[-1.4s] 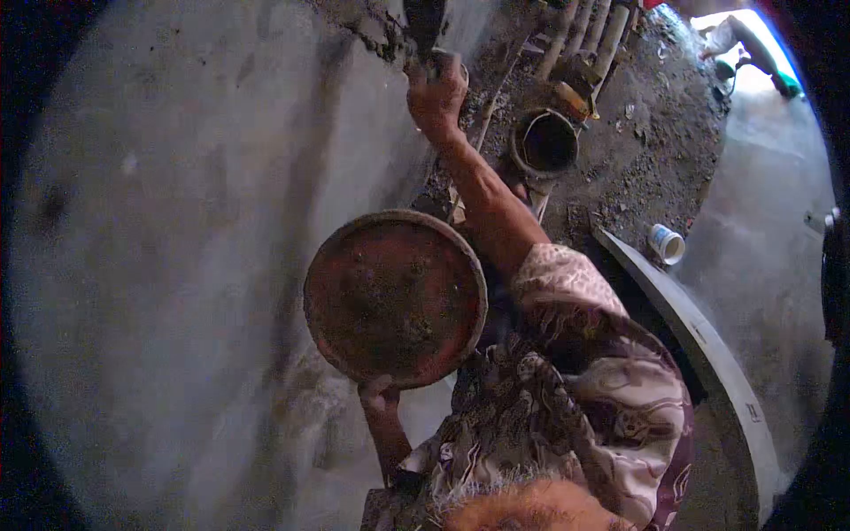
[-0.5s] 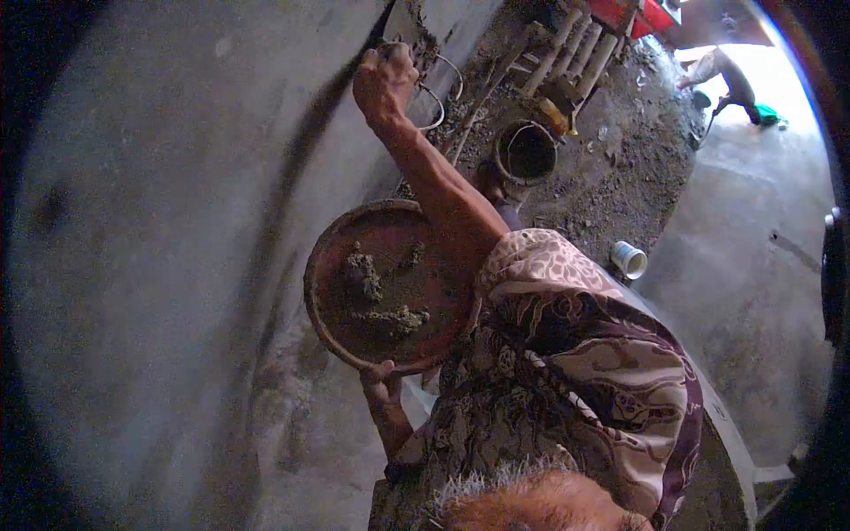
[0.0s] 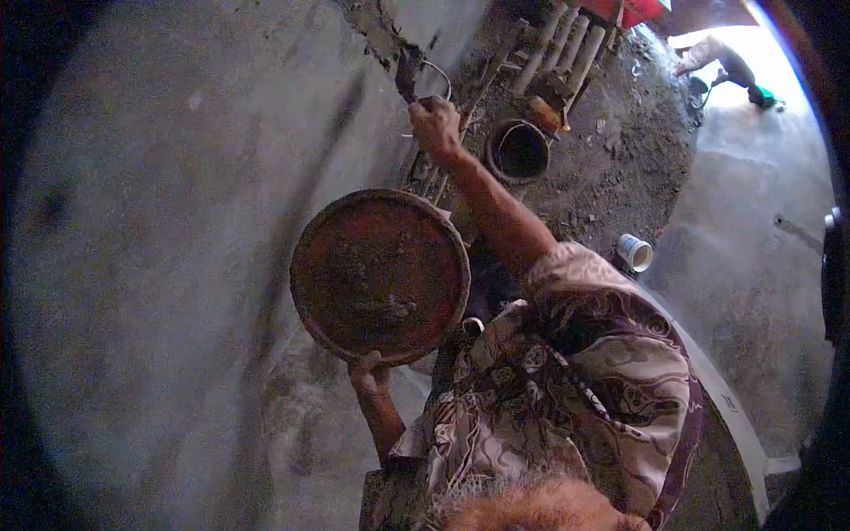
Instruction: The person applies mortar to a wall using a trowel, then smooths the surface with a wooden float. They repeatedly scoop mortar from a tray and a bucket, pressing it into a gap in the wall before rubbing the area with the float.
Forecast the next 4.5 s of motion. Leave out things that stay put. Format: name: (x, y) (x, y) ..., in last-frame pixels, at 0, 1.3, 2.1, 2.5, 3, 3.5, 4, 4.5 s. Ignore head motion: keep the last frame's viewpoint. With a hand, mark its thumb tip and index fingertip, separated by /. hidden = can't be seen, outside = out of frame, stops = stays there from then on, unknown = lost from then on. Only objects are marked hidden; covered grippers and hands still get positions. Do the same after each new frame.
round red mortar tray: (380, 277) (425, 246) (436, 249) (446, 241) (425, 257) (415, 282) (415, 287) (418, 293)
metal trowel: (408, 77) (476, 217) (505, 209) (465, 221) (489, 151) (506, 94) (435, 82) (419, 79)
left hand: (369, 364)/(358, 341) (416, 302)/(407, 277) (421, 299)/(417, 273) (434, 300)/(424, 273) (397, 312)/(395, 302) (393, 354)/(386, 337) (412, 365)/(385, 337) (402, 360)/(398, 356)
right hand: (410, 105)/(418, 106) (512, 234)/(516, 234) (543, 256)/(550, 250) (503, 244)/(504, 239) (516, 185)/(507, 187) (494, 115)/(502, 118) (437, 104)/(440, 111) (404, 102)/(409, 105)

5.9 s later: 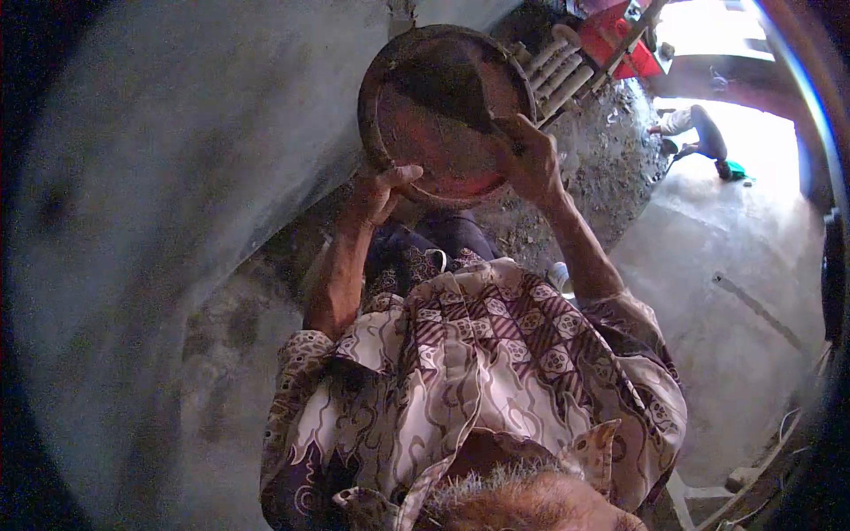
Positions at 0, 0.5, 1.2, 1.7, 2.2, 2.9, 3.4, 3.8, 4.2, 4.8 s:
round red mortar tray: (445, 119) (446, 100) (401, 132) (354, 196) (361, 200) (360, 193) (376, 181) (403, 121) (438, 78) (456, 79)
metal trowel: (449, 88) (508, 112) (478, 79) (526, 59) outside (459, 25) (444, 15) outside (519, 50) (471, 46)
left hand: (415, 172)/(414, 156) (406, 148)/(411, 137) (362, 177)/(359, 165) (325, 262)/(308, 237) (333, 266)/(317, 256) (335, 253)/(313, 233) (351, 239)/(330, 220) (371, 167)/(369, 166) (402, 125)/(400, 104) (414, 126)/(411, 87)
right hand: (487, 139)/(489, 124) (541, 153)/(542, 158) (504, 115)/(491, 113) (509, 77)/(511, 79) outside/(416, 5) (465, 42)/(462, 46) (468, 31)/(464, 34) (511, 39)/(511, 35) (539, 104)/(542, 99) (515, 78)/(515, 77)

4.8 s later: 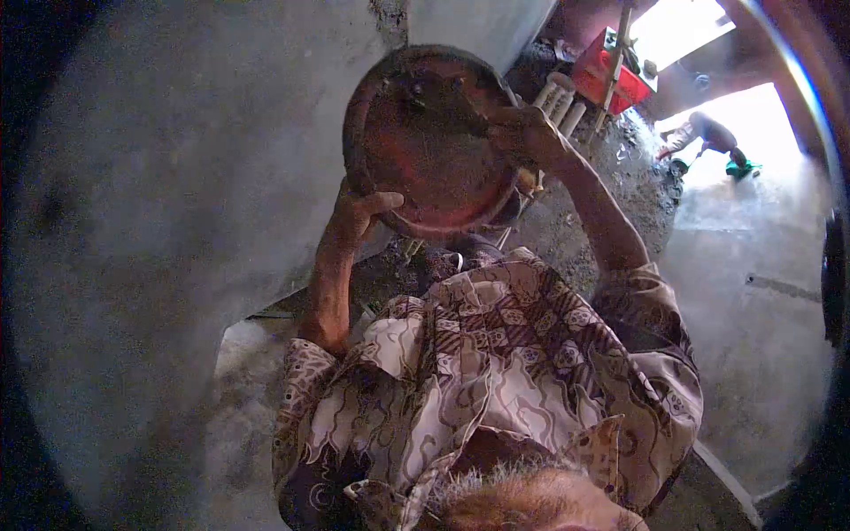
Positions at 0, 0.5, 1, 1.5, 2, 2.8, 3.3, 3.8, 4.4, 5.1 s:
round red mortar tray: (433, 142) (418, 131) (426, 128) (434, 140) (409, 122) (434, 123) (456, 153) (437, 139) (424, 131) (391, 121)
metal trowel: (445, 106) (467, 131) (495, 97) (429, 95) (452, 82) (420, 23) (490, 34) (432, 57) (439, 121) (472, 144)
left hand: (398, 195)/(393, 157) (385, 187)/(373, 158) (381, 191)/(368, 141) (385, 194)/(384, 157) (377, 165)/(372, 137) (393, 165)/(387, 123) (397, 187)/(398, 143) (376, 172)/(379, 131) (403, 171)/(401, 137) (373, 168)/(362, 138)
right hand: (492, 129)/(493, 129) (514, 167)/(508, 164) (545, 116)/(542, 113) (486, 92)/(485, 84) (523, 130)/(511, 119) (486, 57)/(492, 41) (548, 54)/(537, 46) (483, 34)/(473, 28) (498, 127)/(493, 118) (513, 171)/(511, 161)

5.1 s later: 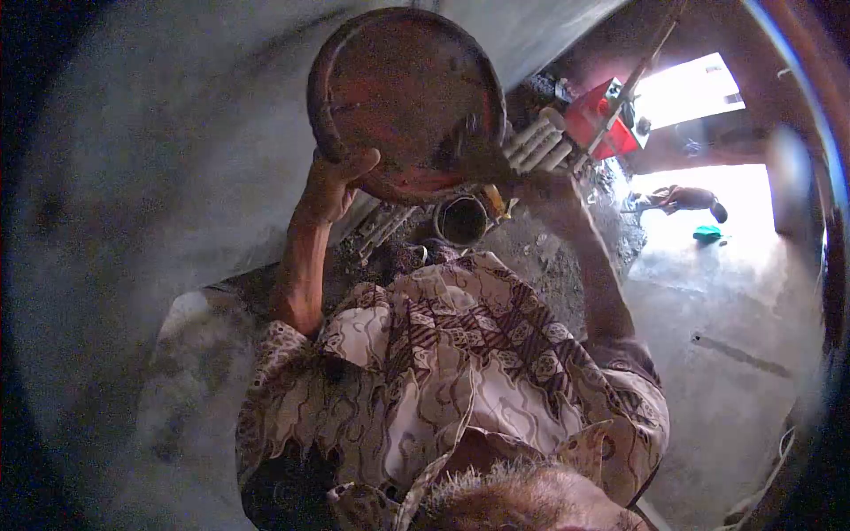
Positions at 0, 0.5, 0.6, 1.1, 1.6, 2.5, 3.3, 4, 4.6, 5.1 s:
round red mortar tray: (406, 106) (427, 108) (425, 114) (401, 118) (410, 127) (431, 130) (413, 121) (408, 119) (432, 122) (406, 148)
metal trowel: (478, 151) (500, 91) (492, 83) (465, 72) (500, 43) (560, 69) (534, 59) (503, 67) (418, 114) (427, 111)
left hand: (376, 149)/(369, 117) (392, 165)/(379, 137) (383, 173)/(367, 132) (363, 181)/(343, 126) (360, 151)/(360, 125) (345, 139)/(358, 119) (343, 164)/(343, 119) (354, 146)/(353, 107) (408, 158)/(412, 130) (365, 163)/(357, 133)
right hand: (514, 187)/(513, 178) (547, 121)/(549, 119) (540, 107)/(541, 107) (507, 80)/(509, 88) (541, 109)/(544, 91) (553, 115)/(561, 106) (566, 109)/(563, 93) (559, 102)/(550, 86) (469, 143)/(469, 137) (484, 156)/(477, 148)

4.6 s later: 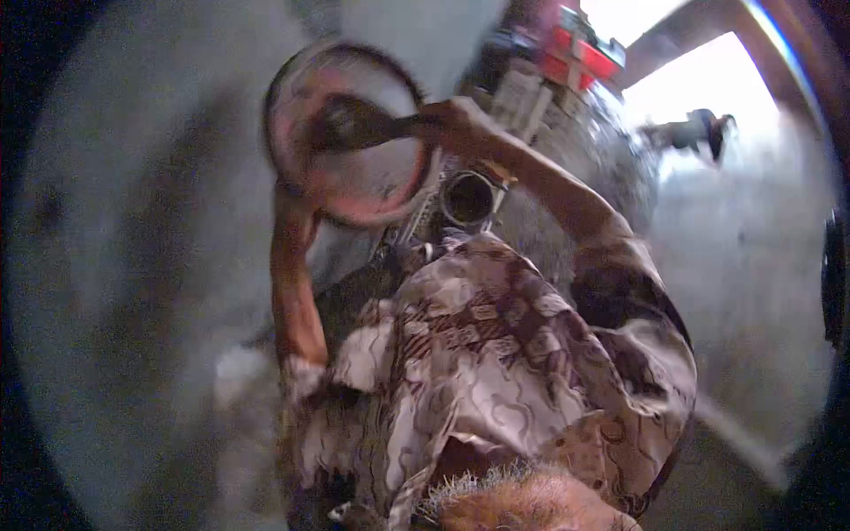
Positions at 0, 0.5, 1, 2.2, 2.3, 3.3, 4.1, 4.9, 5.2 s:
round red mortar tray: (351, 133) (362, 161) (336, 198) (331, 293) (333, 292) (337, 300) (298, 306) (300, 315) (301, 307)
metal trowel: (361, 123) (401, 106) (415, 98) (418, 66) (412, 55) (509, 185) (498, 223) stops
wooden float: hidden (543, 126) (543, 126) (543, 126) (543, 126) (543, 126) (543, 126) (553, 115) (558, 110)
left hand: (340, 177)/(339, 148) (325, 192)/(310, 167) (317, 228)/(302, 207) (328, 375)/(314, 340) (325, 360)/(304, 338) (313, 365)/(315, 341) (292, 359)/(268, 346) (299, 354)/(266, 347) (300, 353)/(266, 346)
right hand: (413, 130)/(414, 125) (427, 138)/(420, 133) (426, 129)/(421, 133) (408, 80)/(406, 89) (395, 72)/(394, 83) (507, 209)/(514, 206) (568, 163)/(572, 169) (561, 136)/(572, 139) (562, 139)/(563, 140)

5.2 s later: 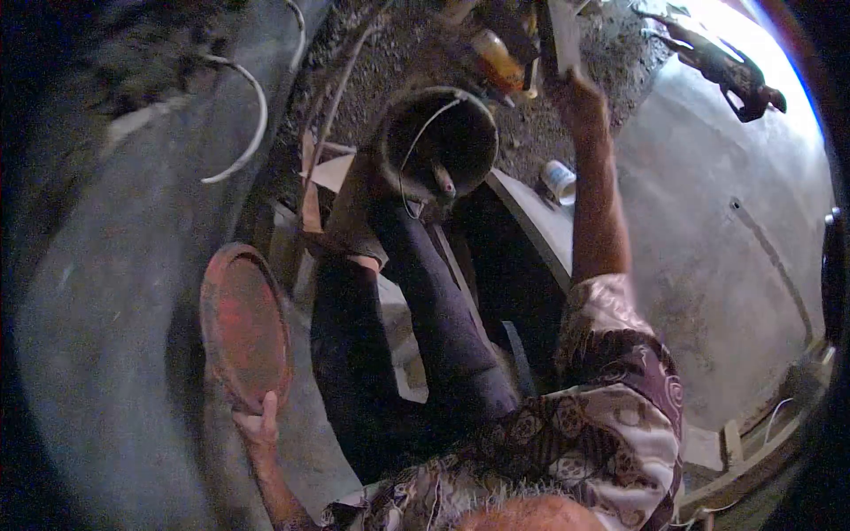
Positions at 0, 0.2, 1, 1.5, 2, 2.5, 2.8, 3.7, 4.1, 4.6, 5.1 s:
round red mortar tray: (246, 329) (244, 363) outside outside outside (277, 436) (270, 378) (295, 485) (288, 471) outside outside
wooden float: (559, 37) (601, 150) hidden hidden hidden hidden hidden hidden hidden hidden hidden
left hand: (269, 391)/(236, 378) (276, 430)/(237, 404) outside outside outside (288, 467)/(253, 434) (284, 434)/(262, 385) (299, 507)/(246, 456) (291, 495)/(237, 444) outside (304, 528)/(254, 492)
right hand: (551, 72)/(551, 67) (576, 190)/(572, 150) unknown

